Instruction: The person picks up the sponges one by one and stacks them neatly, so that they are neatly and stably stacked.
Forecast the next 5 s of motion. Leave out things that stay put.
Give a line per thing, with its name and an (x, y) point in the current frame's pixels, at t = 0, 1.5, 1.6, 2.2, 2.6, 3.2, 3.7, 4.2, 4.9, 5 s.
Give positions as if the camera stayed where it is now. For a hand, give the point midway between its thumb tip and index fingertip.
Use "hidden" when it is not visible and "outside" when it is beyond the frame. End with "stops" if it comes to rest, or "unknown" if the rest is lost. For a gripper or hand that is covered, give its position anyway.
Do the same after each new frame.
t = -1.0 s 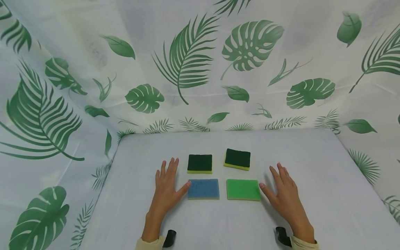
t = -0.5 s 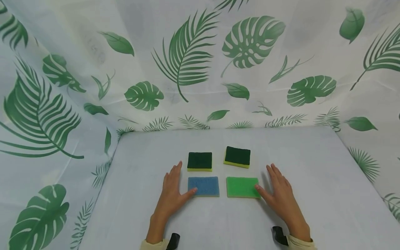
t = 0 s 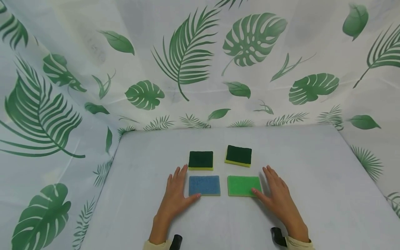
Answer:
light green sponge: (244, 186) (245, 186) (245, 185) (245, 184) (240, 181) (230, 180) (223, 180) (216, 181) (208, 183) (206, 183)
right hand: (264, 178) (259, 186) (260, 186) (260, 184) (255, 181) (246, 179) (239, 179) (231, 180) unknown

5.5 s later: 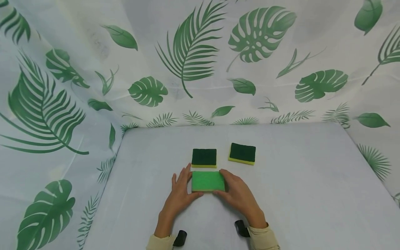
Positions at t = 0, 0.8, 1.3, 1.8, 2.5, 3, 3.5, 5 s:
right hand: (223, 181) (223, 178) (233, 170) (242, 163) (249, 156) (251, 155) (252, 154) (254, 154)

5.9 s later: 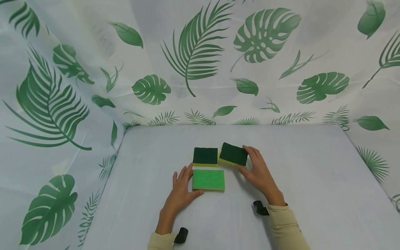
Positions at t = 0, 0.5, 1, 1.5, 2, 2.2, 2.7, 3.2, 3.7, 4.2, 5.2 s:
dark green and yellow sponge: (233, 155) (224, 160) (217, 167) (211, 172) (209, 176) stops
right hand: (246, 157) (238, 161) (231, 167) (224, 173) (223, 176) (222, 176) (222, 176) (232, 163) (242, 153) (242, 149) (233, 149)

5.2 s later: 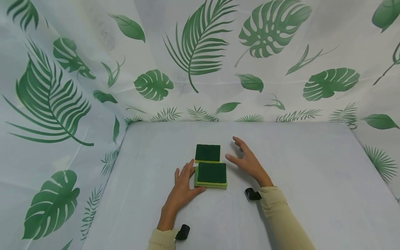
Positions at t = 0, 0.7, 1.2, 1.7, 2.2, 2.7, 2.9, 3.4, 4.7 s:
right hand: (236, 146) (227, 148) (223, 152) (223, 152) unknown

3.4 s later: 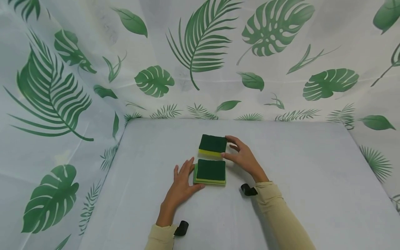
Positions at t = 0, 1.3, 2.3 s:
dark green and yellow sponge: (212, 146) (212, 155) (211, 166)
right hand: (229, 145) (230, 155) (229, 165)

